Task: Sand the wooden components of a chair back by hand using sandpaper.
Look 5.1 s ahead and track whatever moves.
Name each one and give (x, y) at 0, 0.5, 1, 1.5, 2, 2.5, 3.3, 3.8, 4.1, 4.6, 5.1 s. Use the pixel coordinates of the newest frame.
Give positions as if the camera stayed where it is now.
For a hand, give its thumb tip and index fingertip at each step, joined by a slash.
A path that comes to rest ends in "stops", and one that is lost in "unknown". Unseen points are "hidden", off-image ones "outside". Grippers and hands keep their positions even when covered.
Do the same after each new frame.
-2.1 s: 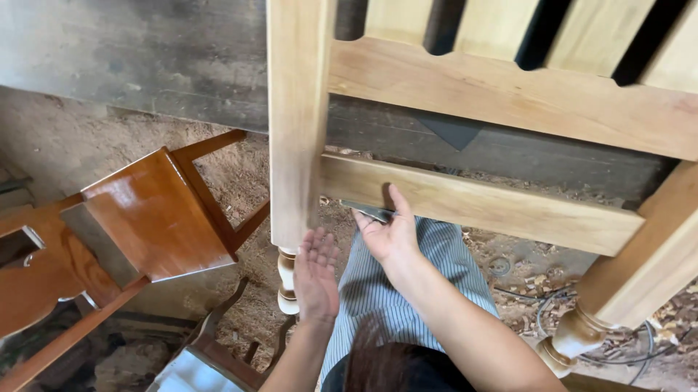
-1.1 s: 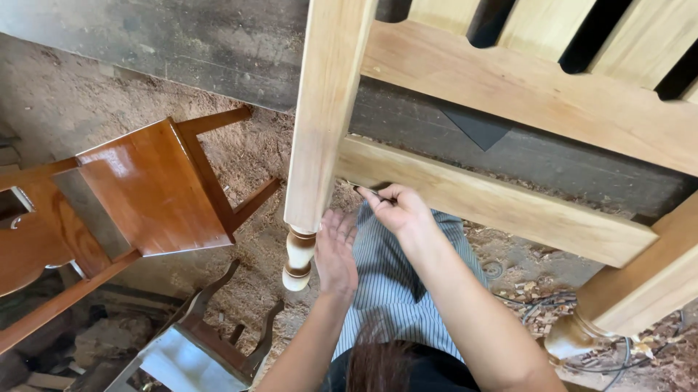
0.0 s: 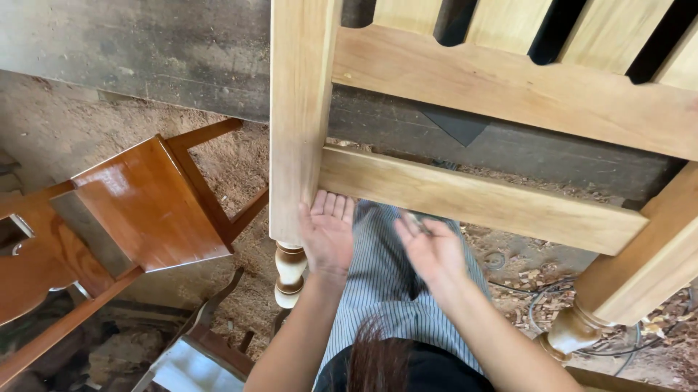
unfinished wooden chair back: (502, 93) (502, 93) (502, 93) (465, 100) (440, 105) (462, 100) (494, 74) (443, 74) (497, 65) (503, 75) (519, 85)
small folded sandpaper piece: (414, 224) (514, 249) (549, 261) (587, 241) (555, 183) (466, 180) (392, 86) (337, 14) (338, 203) (331, 217) (327, 216)
left hand: (299, 204)/(325, 191) (343, 217)/(315, 196) (311, 226)/(289, 222) (305, 215)/(287, 202) (286, 223)/(273, 226) (338, 170)/(292, 149) (352, 235)/(319, 219) (350, 240)/(317, 220) (337, 238)/(314, 222) (330, 241)/(307, 224) (329, 244)/(308, 227)
right hand: (426, 219)/(418, 214) (524, 252)/(513, 245) (565, 266)/(561, 269) (602, 236)/(570, 223) (560, 160)/(540, 164) (459, 160)/(452, 150) (340, 147)/(337, 138) (344, 29)/(335, 1) (337, 231)/(336, 198) (321, 245)/(332, 205) (309, 256)/(329, 210)

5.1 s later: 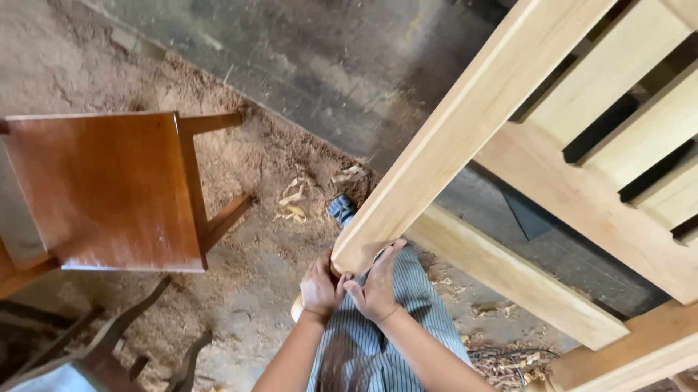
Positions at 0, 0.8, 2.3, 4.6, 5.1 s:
unfinished wooden chair back: (578, 201) (591, 211) outside (629, 186) (668, 235)
small folded sandpaper piece: (384, 250) (472, 156) (601, 164) hidden hidden
left hand: (348, 271)/(329, 246) (374, 272)/(346, 235) outside (281, 370)/(273, 360) outside/(308, 373)
right hand: (347, 283)/(391, 246) (416, 191)/(471, 167) (573, 167)/(628, 147) unknown

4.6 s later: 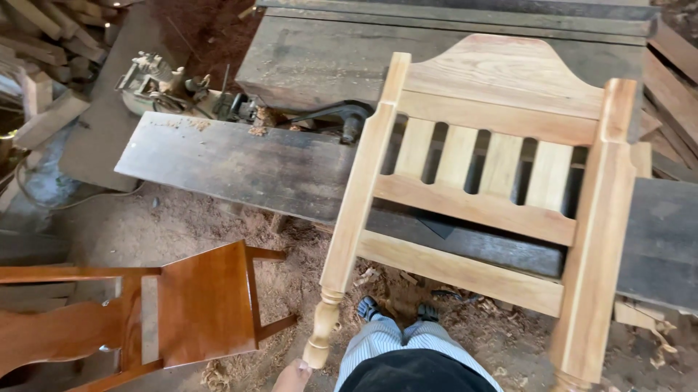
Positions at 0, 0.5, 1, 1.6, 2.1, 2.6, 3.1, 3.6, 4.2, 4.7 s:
unfinished wooden chair back: (480, 185) (499, 195) (471, 193) (478, 173) (463, 175) (467, 171) (469, 165) (470, 174) (467, 169) (453, 164)
small folded sandpaper piece: hidden hidden outside outside (513, 292) (531, 156) (523, 140) (520, 152) (521, 151) (512, 166)
left hand: (312, 366)/(307, 363) (328, 349)/(326, 342) (315, 345)/(299, 333) (311, 306)/(306, 298) (317, 247)/(335, 248) (323, 238)/(336, 243) (327, 228)/(336, 249) (328, 238)/(342, 252) (340, 239)/(343, 252) (365, 174)/(331, 168)

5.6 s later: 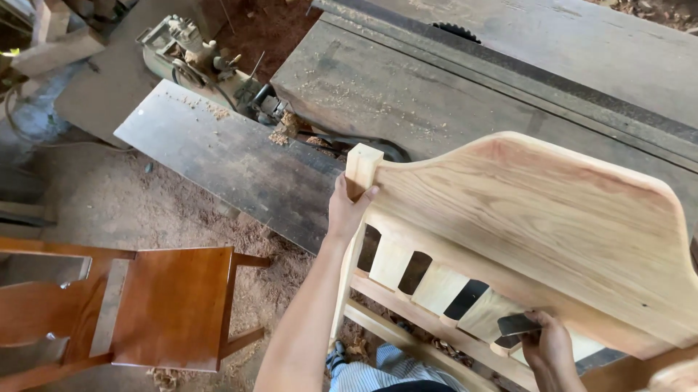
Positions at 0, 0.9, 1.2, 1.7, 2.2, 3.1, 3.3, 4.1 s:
unfinished wooden chair back: (469, 289) (466, 339) (463, 344) (442, 336) (421, 371) (381, 332) (380, 325) (378, 308)
small folded sandpaper piece: (518, 324) (486, 372) (469, 366) (453, 356) outside (346, 281) (321, 264) (363, 271)
left hand: (378, 188)/(350, 170) (354, 277)/(328, 241) (338, 280)/(313, 248) (313, 274)/(293, 247) (393, 347)/(361, 295) (289, 220)/(293, 213) stops
right hand: (533, 311)/(531, 312) (518, 362)/(509, 348) (497, 353)/(489, 346) (474, 351)/(470, 343) outside (337, 293)/(352, 278) (318, 275)/(330, 255) (346, 283)/(373, 275)

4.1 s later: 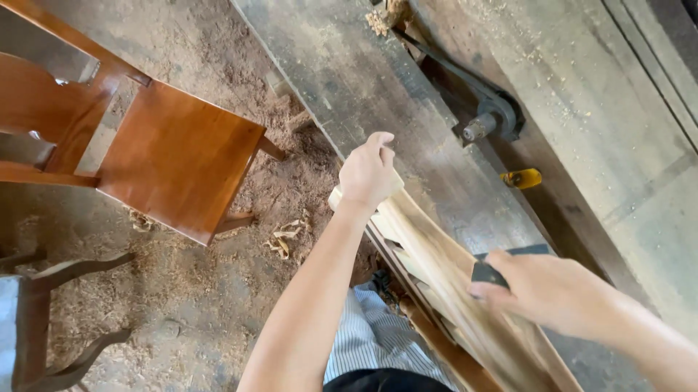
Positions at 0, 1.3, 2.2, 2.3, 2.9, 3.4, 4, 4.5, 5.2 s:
unfinished wooden chair back: (458, 299) (456, 298) (460, 301) (473, 308) (511, 335) (513, 304) (540, 343) (544, 348) (544, 353)
small folded sandpaper piece: (490, 273) (417, 216) (418, 210) (456, 239) (458, 209) (405, 197) hidden hidden hidden
left hand: (384, 146)/(388, 138) (393, 152)/(395, 124) (413, 179)/(405, 142) (385, 174)/(382, 158) (397, 164)/(386, 176) (419, 214)/(400, 201) (453, 207)/(429, 203) (468, 175)/(436, 183) (470, 170)/(439, 190)
right hand: (469, 282)/(493, 279) (409, 224)/(439, 220) (410, 219)/(439, 219) (438, 242)/(469, 248) (459, 221)/(469, 217) (521, 289)/(552, 276) (600, 348)/(619, 348) (601, 351)/(615, 352) (603, 349)/(601, 358)

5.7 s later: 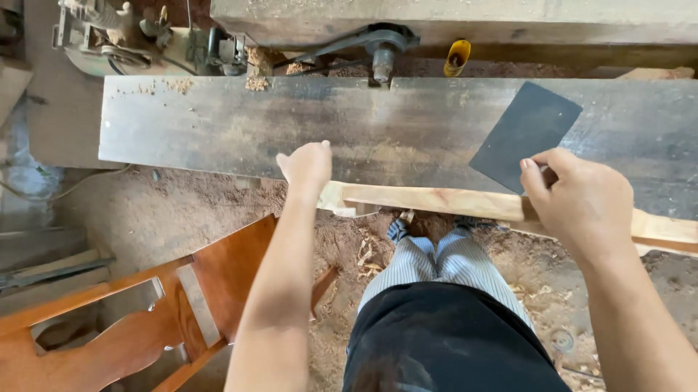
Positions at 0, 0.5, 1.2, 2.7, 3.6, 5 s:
unfinished wooden chair back: (491, 206) (491, 206) (493, 207) (470, 199) (479, 211) (481, 214)
left hand: (324, 138)/(327, 164) (351, 150)/(350, 171) (349, 145)/(349, 176) (323, 140)/(329, 164) (309, 158)/(313, 163) (347, 151)/(347, 145)
right hand: (525, 164)/(534, 169) (527, 162)/(536, 171) (532, 164)/(542, 174) (532, 157)/(542, 160) (566, 169)/(568, 173) (560, 175)/(565, 180)

